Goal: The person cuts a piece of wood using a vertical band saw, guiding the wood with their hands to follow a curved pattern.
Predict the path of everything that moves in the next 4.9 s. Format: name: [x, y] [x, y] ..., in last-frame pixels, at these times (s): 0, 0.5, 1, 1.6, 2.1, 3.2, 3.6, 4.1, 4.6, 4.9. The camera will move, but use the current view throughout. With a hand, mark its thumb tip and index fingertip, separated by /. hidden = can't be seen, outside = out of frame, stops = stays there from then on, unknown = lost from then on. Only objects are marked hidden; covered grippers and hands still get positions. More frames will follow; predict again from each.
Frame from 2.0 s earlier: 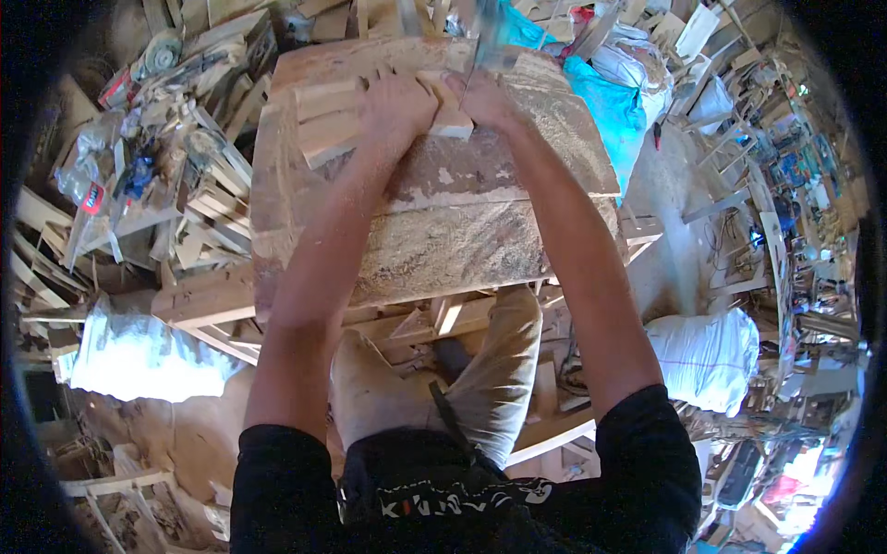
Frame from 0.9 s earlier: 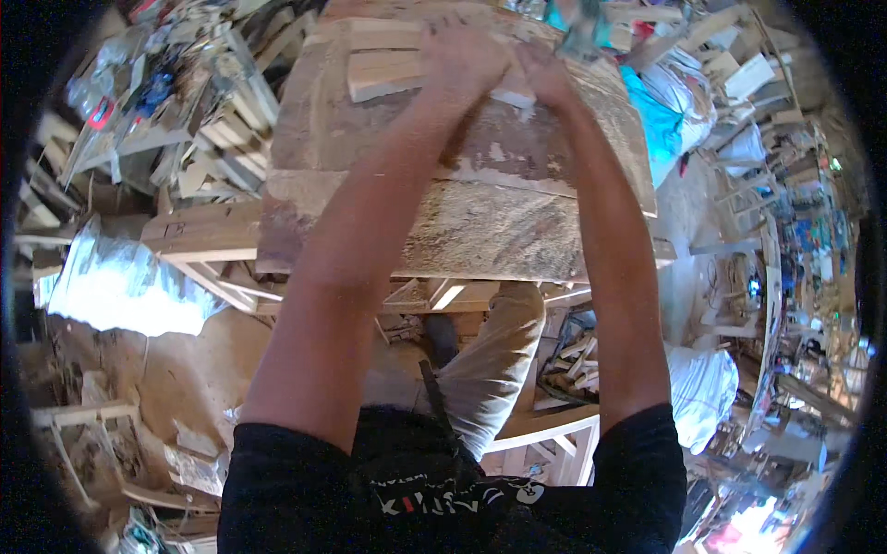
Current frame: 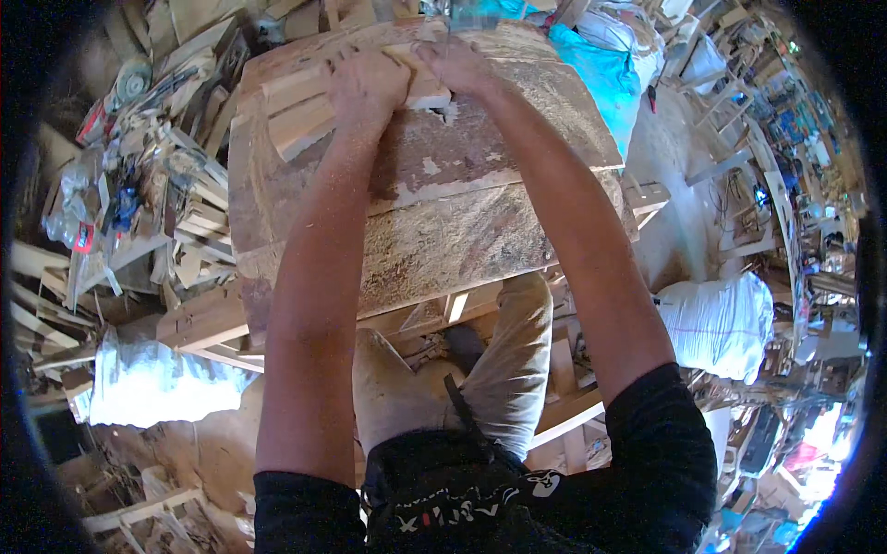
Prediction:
wooden board: [322, 83] [320, 82] [324, 76] [315, 66] [296, 141] [347, 153] stops
curved wooden piece: [324, 116] [327, 111] [329, 99] [330, 84] [333, 156] [325, 199] [345, 199] [409, 289] [474, 328] [515, 330]
left hand: [393, 59]/[365, 54] [388, 54]/[356, 52] [361, 52]/[337, 45] [352, 53]/[331, 46] [340, 121]/[335, 99] [263, 228]/[218, 200] [285, 255]/[249, 248] [352, 347]/[321, 329] [407, 364]/[385, 328] [423, 337]/[411, 294]
right hand: [409, 51]/[417, 44] [403, 53]/[423, 49] [534, 62]/[539, 60] [600, 354]/[602, 344] [551, 356]/[551, 354] [563, 340]/[555, 336] [564, 336]/[555, 332] [544, 332]/[526, 310] [565, 329]/[558, 298] [569, 366]/[565, 337]

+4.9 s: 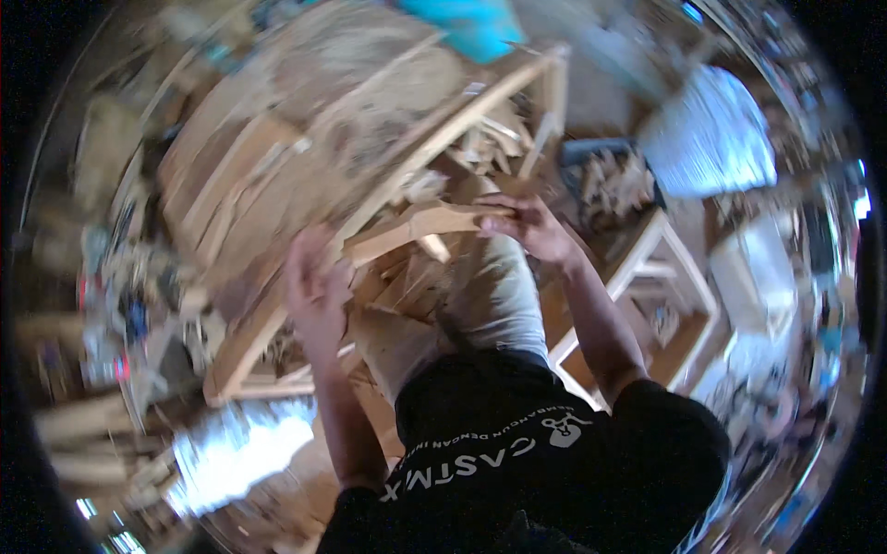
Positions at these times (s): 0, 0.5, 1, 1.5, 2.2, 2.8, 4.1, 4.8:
wooden board: [238, 177] [238, 177] [251, 173] [251, 162] [286, 159] [271, 161] [288, 152] [308, 145]
curved wooden piece: [427, 222] [595, 235] [588, 243] hidden hidden hidden hidden hidden
left hand: [331, 265]/[299, 237] [234, 272]/[223, 263] [239, 238]/[212, 224] [241, 210]/[208, 180] [260, 198]/[245, 176] outside [246, 193]/[228, 164] [250, 110]/[236, 105]
right hand: [492, 223]/[480, 202] [598, 249]/[591, 259] [599, 228]/[603, 226] [551, 223]/[547, 224] [452, 173]/[445, 163] [304, 236]/[269, 190] [351, 180]/[329, 132] [299, 207]/[296, 146]

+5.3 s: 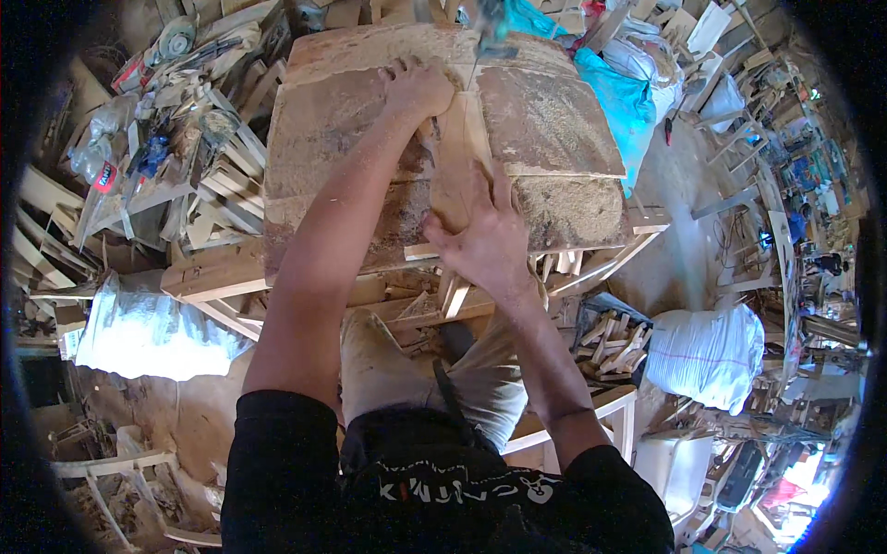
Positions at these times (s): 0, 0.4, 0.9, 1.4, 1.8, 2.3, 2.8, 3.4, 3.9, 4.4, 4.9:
wooden board: [460, 155] [462, 154] [465, 151] [481, 145] [485, 147] [487, 146] [486, 145] [485, 141] [482, 140] stops
right hand: [435, 220]/[481, 161] [443, 217]/[484, 158] [446, 218]/[487, 154] [479, 213]/[505, 153] [485, 214]/[505, 148] [492, 209]/[509, 146] [489, 206]/[509, 146] [486, 203]/[507, 144] [486, 198]/[505, 138] stops

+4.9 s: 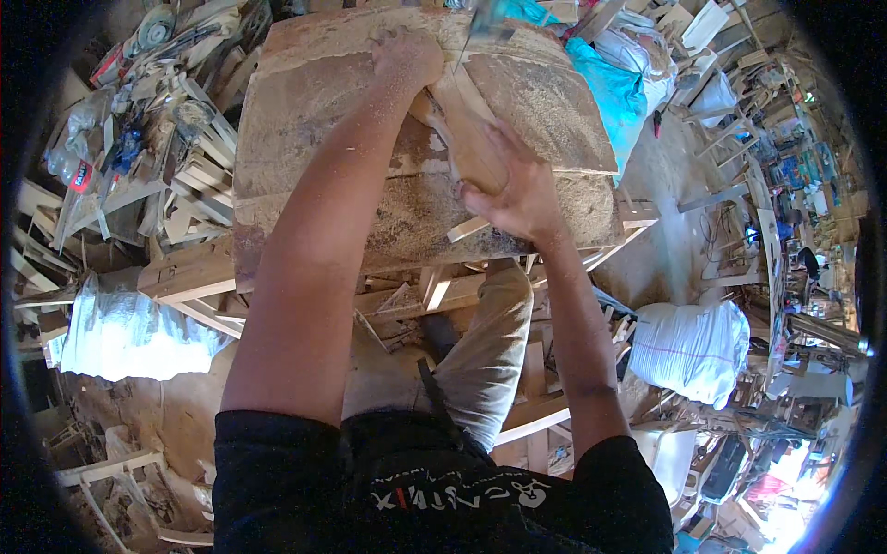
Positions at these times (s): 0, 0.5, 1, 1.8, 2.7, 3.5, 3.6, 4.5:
wooden board: [466, 125] [464, 120] [465, 118] [469, 120] [461, 112] [453, 103] [455, 103] [448, 95]
left hand: [426, 56]/[415, 34] [425, 57]/[416, 38] [423, 51]/[413, 36] [433, 50]/[422, 36] [423, 52]/[413, 38] [423, 45]/[412, 31] [423, 44]/[411, 31] [415, 37]/[407, 26]
right hand: [469, 188]/[488, 125] [468, 182]/[489, 120] [463, 180]/[486, 116] [472, 178]/[495, 116] [462, 171]/[486, 109] [462, 163]/[489, 107] [461, 163]/[488, 106] [450, 155]/[482, 96]

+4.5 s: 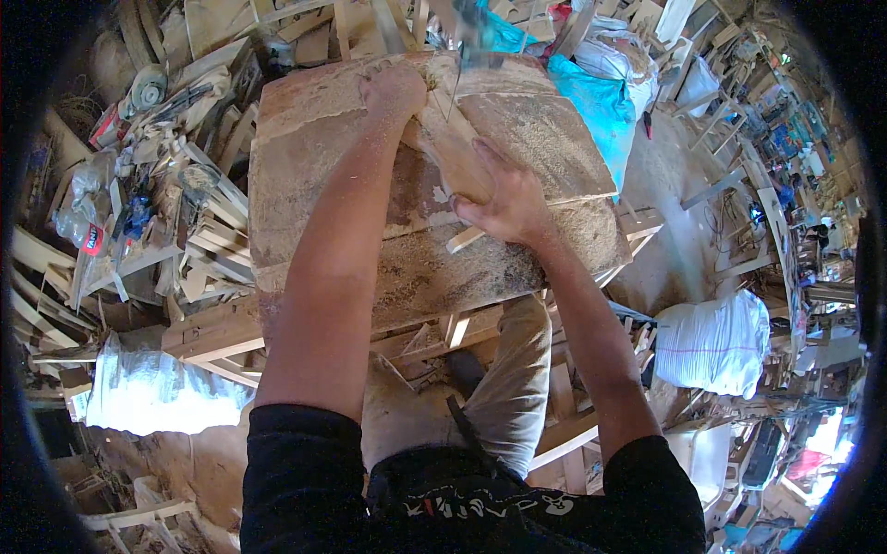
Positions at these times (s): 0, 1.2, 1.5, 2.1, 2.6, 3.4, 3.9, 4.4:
wooden board: [449, 141] [443, 133] [437, 130] [447, 127] [440, 122] [451, 122] [447, 119] [442, 115]
left hand: [409, 86]/[399, 74] [406, 80]/[398, 72] [409, 78]/[400, 70] [412, 76]/[408, 69] [412, 76]/[408, 66] [431, 77]/[425, 70] [426, 77]/[420, 70] [423, 71]/[417, 66]
right hand: [459, 203]/[481, 141] [446, 192]/[476, 133] [444, 195]/[480, 130] [444, 187]/[479, 128] [437, 181]/[475, 126] [443, 175]/[482, 129] [430, 175]/[479, 132] [420, 167]/[467, 134]

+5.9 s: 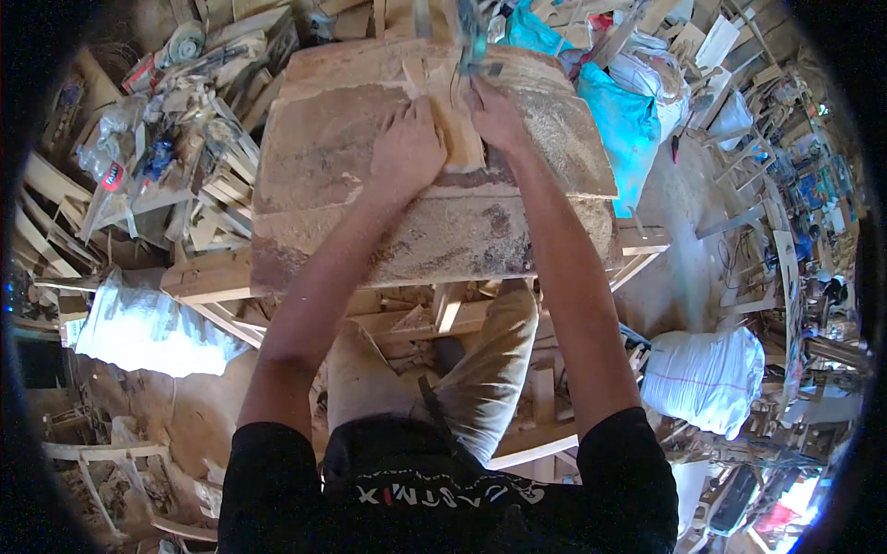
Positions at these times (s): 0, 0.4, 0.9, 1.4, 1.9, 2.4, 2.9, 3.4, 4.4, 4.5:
wooden board: [448, 105] [453, 101] [455, 98] [455, 96] [454, 96] [459, 97] [457, 94] [453, 91] stops
left hand: [437, 128]/[423, 104] [436, 125]/[426, 99] [436, 120]/[428, 94] [438, 118]/[428, 90] [436, 110]/[433, 83] [439, 108]/[435, 81] [434, 105]/[433, 76] stops
right hand: [464, 90]/[469, 77] [467, 86]/[471, 71] [468, 85]/[474, 68] [465, 83]/[472, 69] [455, 79]/[471, 72] [458, 74]/[469, 66] [452, 76]/[471, 75] [449, 73]/[469, 75] stops

